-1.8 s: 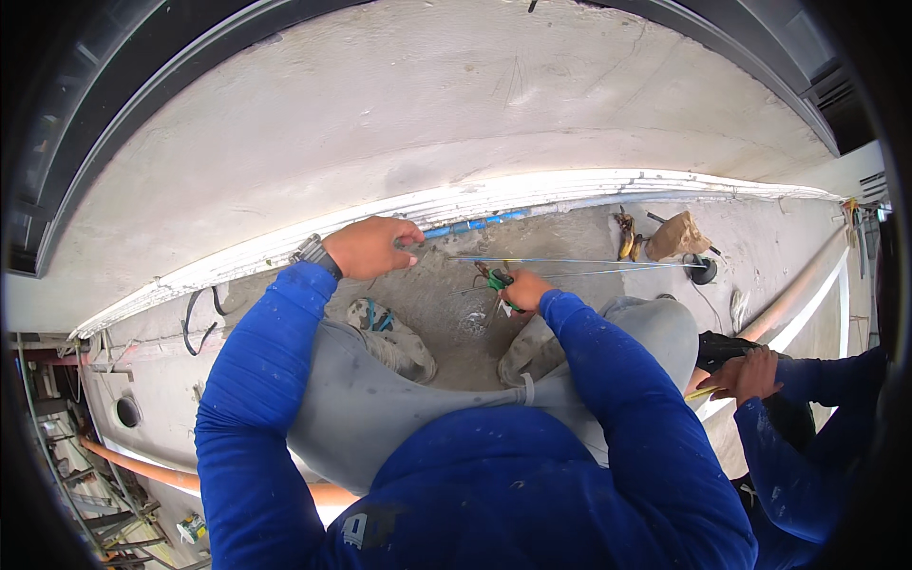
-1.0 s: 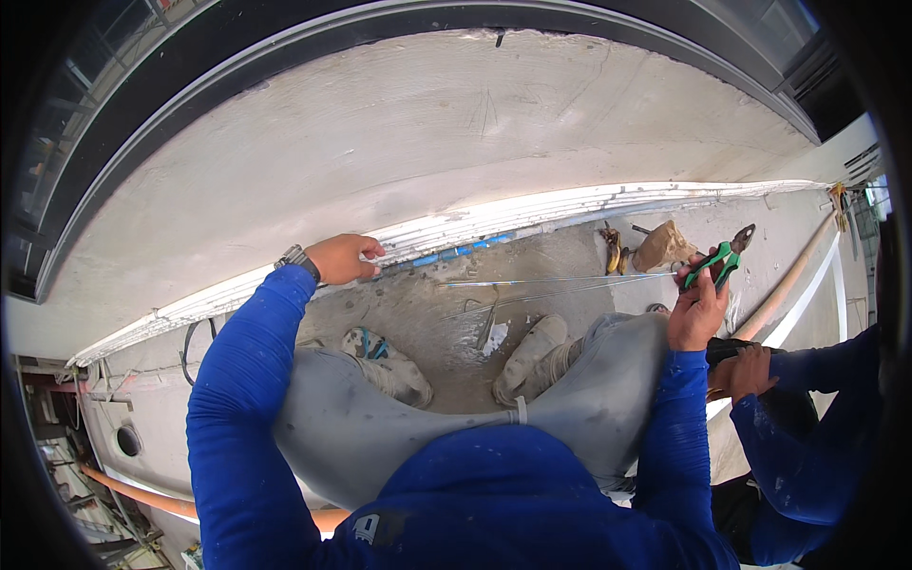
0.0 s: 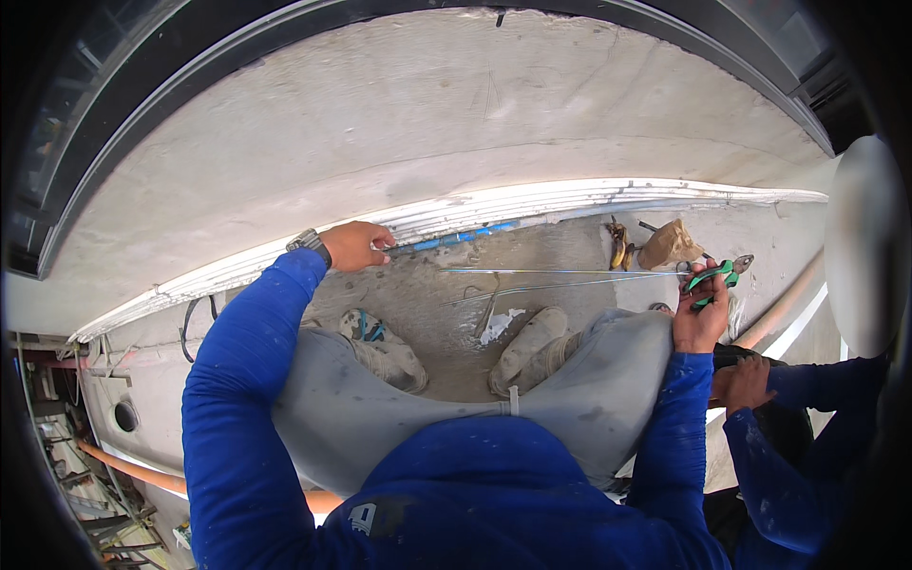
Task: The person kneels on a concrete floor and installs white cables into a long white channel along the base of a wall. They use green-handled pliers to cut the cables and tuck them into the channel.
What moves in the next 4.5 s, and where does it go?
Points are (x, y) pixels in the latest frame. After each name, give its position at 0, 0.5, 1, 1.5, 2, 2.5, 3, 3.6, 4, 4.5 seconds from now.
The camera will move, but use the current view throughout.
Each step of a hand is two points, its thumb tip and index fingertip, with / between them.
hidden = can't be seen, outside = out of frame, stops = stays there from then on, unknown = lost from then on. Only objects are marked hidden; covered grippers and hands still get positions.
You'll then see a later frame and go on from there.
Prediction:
left hand: (385, 261)/(388, 244) (363, 250)/(370, 230) (367, 245)/(372, 227) (375, 260)/(378, 244) (366, 267)/(370, 253) (370, 270)/(371, 255) (375, 272)/(376, 256) (383, 272)/(383, 253) stops
right hand: (721, 275)/(710, 260) (713, 282)/(708, 273) (712, 273)/(716, 257) (634, 282)/(637, 274) stops

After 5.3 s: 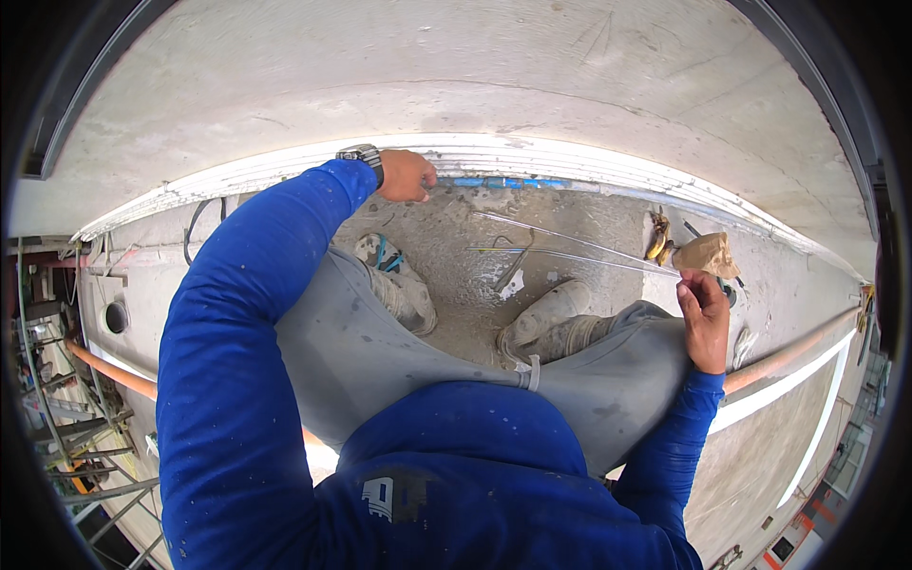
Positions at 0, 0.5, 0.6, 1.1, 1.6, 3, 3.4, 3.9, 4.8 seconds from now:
left hand: (425, 202)/(428, 183) (425, 202)/(427, 181) (425, 202)/(427, 181) (425, 202)/(427, 181) (424, 202)/(427, 181) (424, 203)/(427, 183) (425, 203)/(428, 183) (452, 194)/(450, 181) (491, 214)/(496, 184)
right hand: (682, 287)/(683, 279) (681, 287)/(683, 280) (681, 287)/(683, 279) (679, 287)/(681, 279) (679, 287)/(681, 279) (680, 288)/(682, 282) (679, 287)/(681, 279) (672, 275)/(673, 273) (575, 263)/(570, 243)

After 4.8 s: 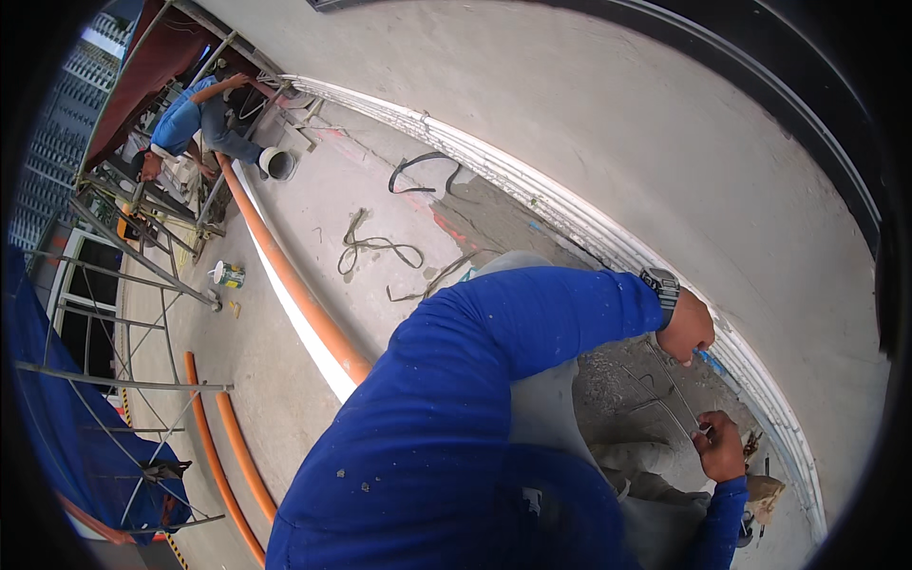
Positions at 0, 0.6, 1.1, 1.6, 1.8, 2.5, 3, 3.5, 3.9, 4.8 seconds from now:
left hand: (682, 367)/(696, 347) (671, 351)/(689, 339) (674, 354)/(689, 342) (671, 353)/(687, 341) (672, 353)/(689, 341) (671, 353)/(688, 341) (671, 355)/(689, 343) (671, 355)/(687, 343) (671, 352)/(687, 343) (663, 358)/(685, 347)
right hand: (695, 439)/(704, 422) (709, 432)/(717, 420) (707, 435)/(715, 423) (703, 434)/(712, 421) (702, 434)/(710, 421) (700, 433)/(708, 421) (699, 433)/(707, 420) (696, 433)/(704, 421) (690, 430)/(697, 417) (678, 359)/(675, 359)

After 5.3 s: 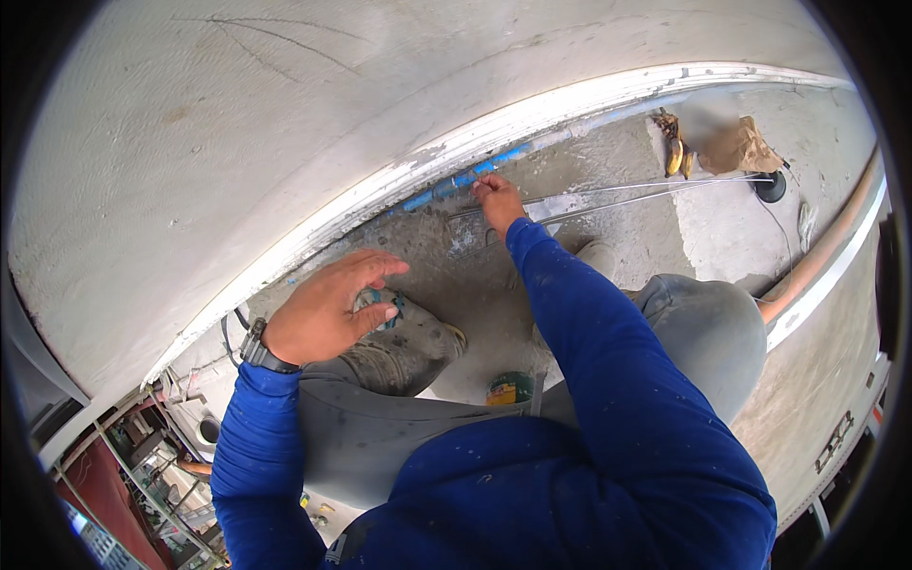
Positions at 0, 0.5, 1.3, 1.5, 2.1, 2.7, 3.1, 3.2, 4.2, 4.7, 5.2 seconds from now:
left hand: (392, 314)/(405, 269) (397, 317)/(415, 270) (384, 304)/(393, 260) (376, 299)/(383, 254) (363, 312)/(366, 260) (280, 350)/(267, 293) (290, 318)/(286, 261) (300, 313)/(299, 257) (338, 312)/(346, 251) (335, 315)/(338, 260) (331, 320)/(331, 268)
right hand: (474, 186)/(473, 187) (471, 186)/(472, 188) (472, 219)/(478, 216) (459, 249)/(464, 239) (465, 264)/(469, 249) (469, 215)/(466, 212) (465, 195)/(465, 189) (462, 194)/(461, 192) (456, 193)/(456, 195) (464, 216)/(469, 191) (450, 235)/(460, 183)

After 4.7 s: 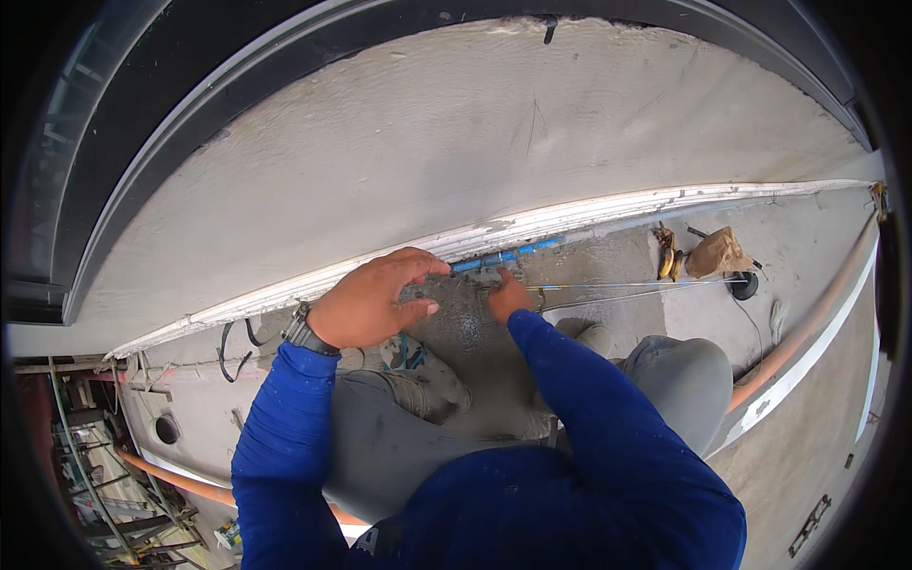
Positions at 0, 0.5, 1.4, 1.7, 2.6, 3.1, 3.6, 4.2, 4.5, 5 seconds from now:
left hand: (430, 311)/(444, 270) (424, 314)/(436, 275) (434, 317)/(447, 280) (435, 316)/(448, 278) (437, 302)/(444, 273) (438, 296)/(442, 266) (484, 288)/(481, 266) (456, 315)/(460, 286) (420, 315)/(433, 292) (381, 269)/(390, 259)
right hand: (494, 290)/(501, 271) (481, 302)/(496, 262) (479, 298)/(494, 260) (482, 297)/(493, 260) (514, 291)/(515, 271) (640, 258)/(639, 237) (642, 251)/(634, 234) (623, 271)/(621, 250) (584, 263)/(584, 245) (589, 252)/(588, 239)

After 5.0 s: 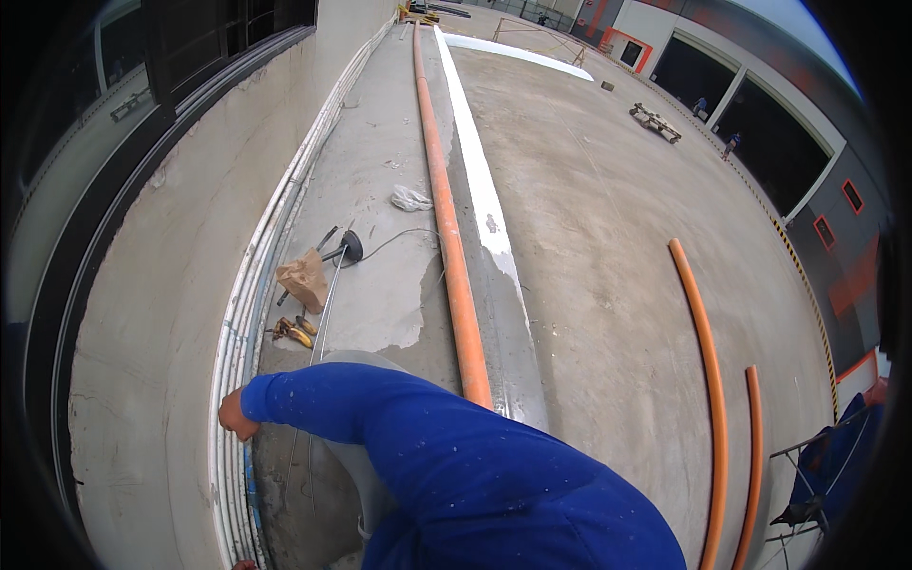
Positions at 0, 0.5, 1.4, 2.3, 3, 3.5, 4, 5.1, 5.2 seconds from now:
left hand: outside/(249, 562) (264, 562)/(262, 554) (258, 560)/(254, 550) (256, 561)/(251, 547) (253, 557)/(248, 548) (253, 556)/(241, 543) (224, 555)/(220, 546) stops
right hand: (245, 434)/(240, 427) (263, 466)/(255, 457) (267, 470)/(262, 459) (270, 470)/(264, 461) (276, 469)/(271, 460) (280, 469)/(267, 459) (281, 469)/(267, 461) (273, 477)/(269, 469) (273, 477)/(269, 469)

